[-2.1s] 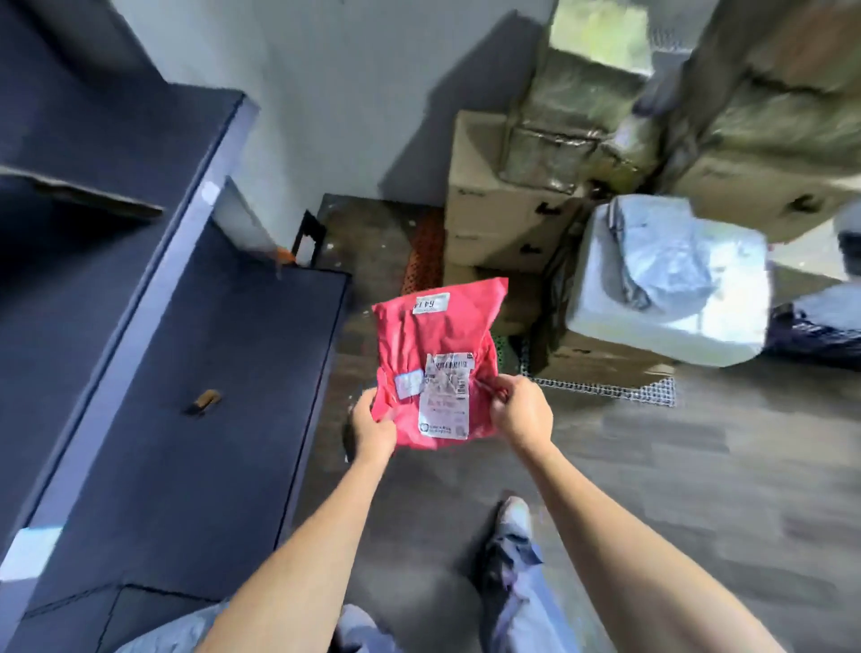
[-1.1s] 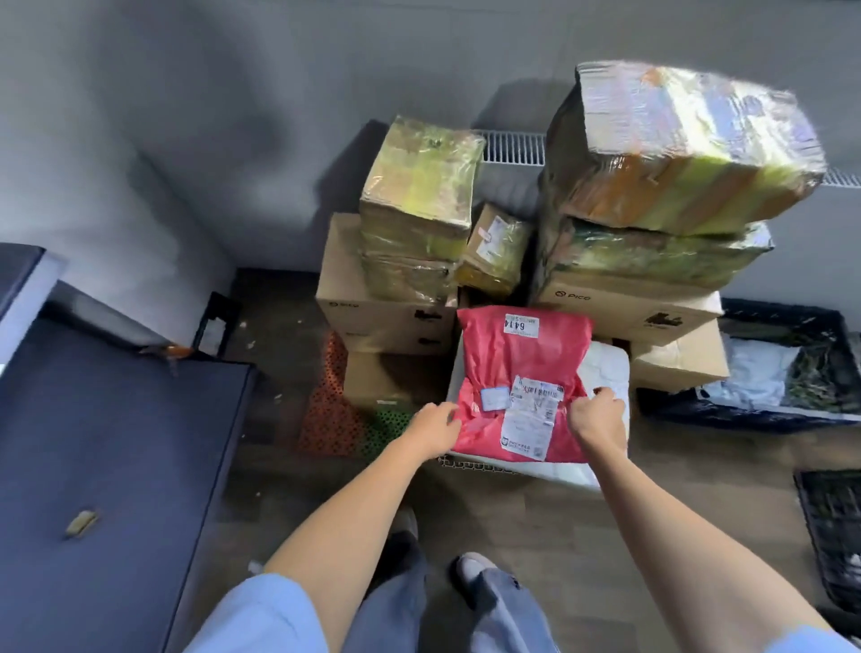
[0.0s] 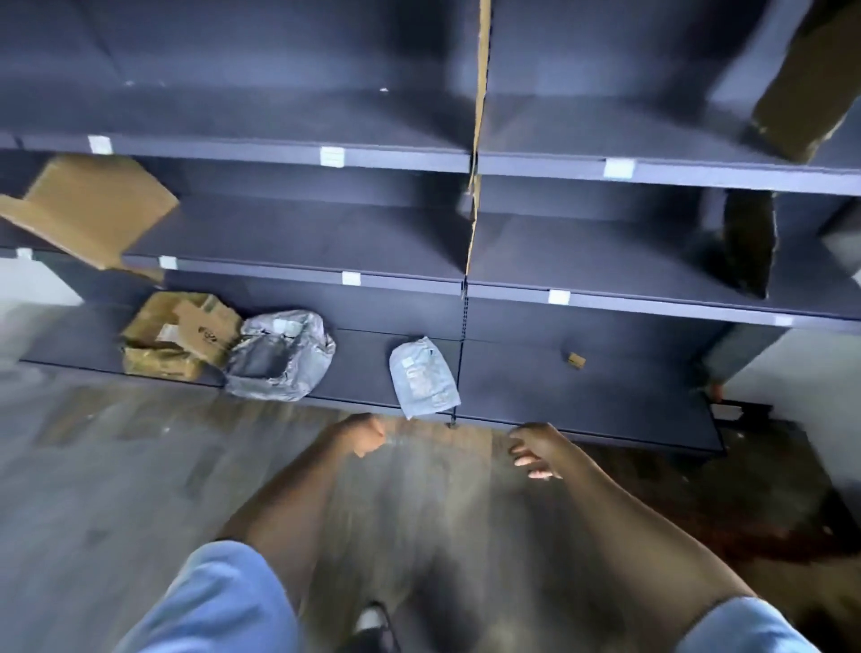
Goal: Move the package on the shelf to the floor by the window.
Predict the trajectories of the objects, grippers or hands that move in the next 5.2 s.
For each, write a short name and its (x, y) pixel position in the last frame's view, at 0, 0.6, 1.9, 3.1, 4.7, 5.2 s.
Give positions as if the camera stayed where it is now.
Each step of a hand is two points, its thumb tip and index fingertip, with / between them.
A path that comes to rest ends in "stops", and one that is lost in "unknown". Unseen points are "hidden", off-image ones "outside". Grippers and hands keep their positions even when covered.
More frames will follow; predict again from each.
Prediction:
small light blue-grey mailer package: (422, 377) (422, 377) (429, 377) outside outside hidden
left hand: (383, 434)/(383, 436) (348, 389)/(354, 399) (423, 394)/(428, 395) outside (700, 627)/(733, 642) (214, 574)/(221, 598)
right hand: (511, 432)/(509, 443) (438, 410)/(432, 415) (443, 435)/(440, 434) outside outside/(836, 624) (373, 516)/(374, 519)

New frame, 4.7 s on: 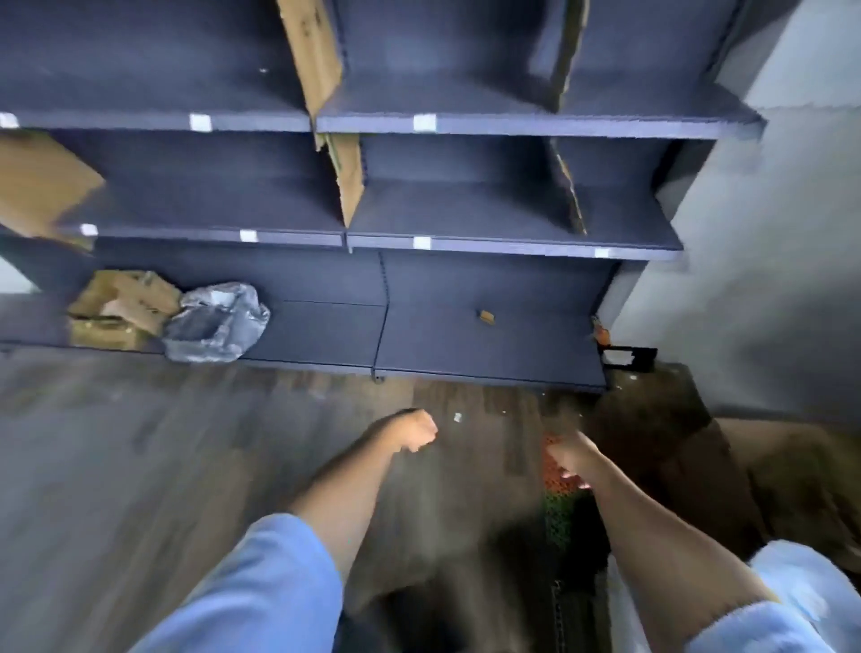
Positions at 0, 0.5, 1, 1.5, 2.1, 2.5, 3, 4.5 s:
large crumpled silver-grey package: (215, 323) (215, 323) (215, 323) (215, 323) (210, 319) (199, 328) (161, 315) (823, 633)
left hand: (427, 434)/(434, 433) (71, 421)/(74, 434) (48, 357)/(66, 364) (68, 367)/(84, 369) (134, 361)/(145, 360) (125, 358)/(132, 355) (102, 293)/(118, 284) (736, 532)/(755, 557)
right hand: (543, 444)/(544, 438) (205, 384)/(214, 392) (172, 317)/(177, 326) (142, 327)/(148, 334) (185, 348)/(194, 340) (181, 336)/(189, 335) (130, 297)/(146, 294) outside

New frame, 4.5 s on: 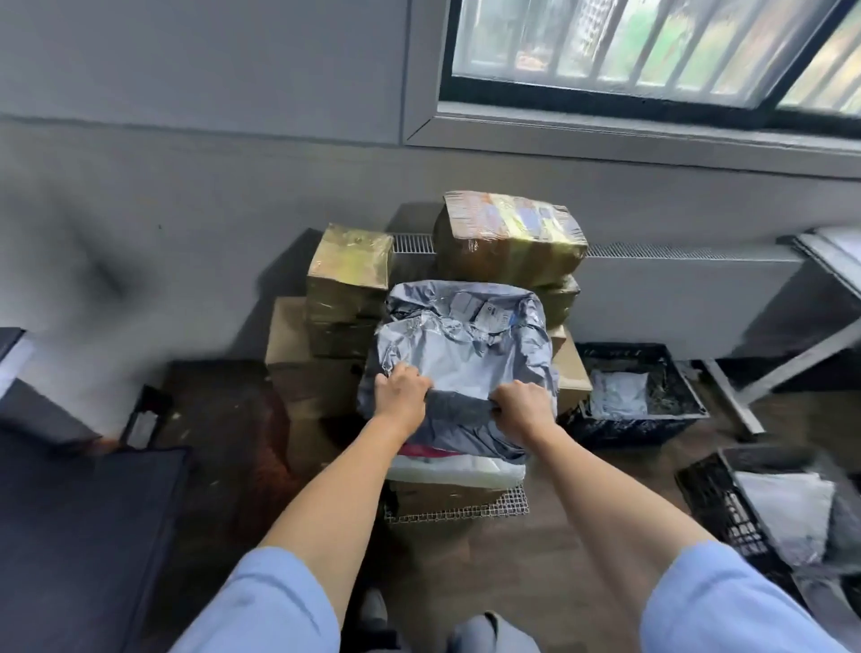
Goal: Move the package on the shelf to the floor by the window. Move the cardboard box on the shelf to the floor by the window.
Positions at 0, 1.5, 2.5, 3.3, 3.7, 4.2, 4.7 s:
left hand: (414, 390)/(425, 383) outside unknown
right hand: (501, 406)/(497, 408) outside unknown

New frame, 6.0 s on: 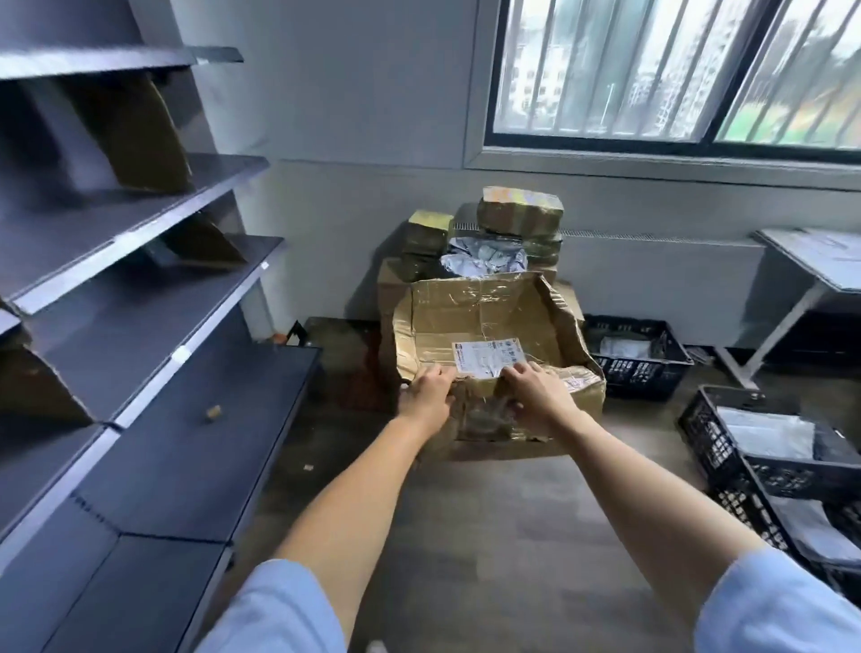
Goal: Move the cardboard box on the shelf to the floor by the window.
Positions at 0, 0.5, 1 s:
crushed brown cardboard box with white label: (491, 361) (489, 241) (498, 213)
left hand: (447, 395)/(451, 371) (454, 247)/(460, 234) (468, 218)/(476, 210)
right hand: (513, 404)/(504, 378) (498, 257)/(493, 244) (500, 228)/(500, 219)

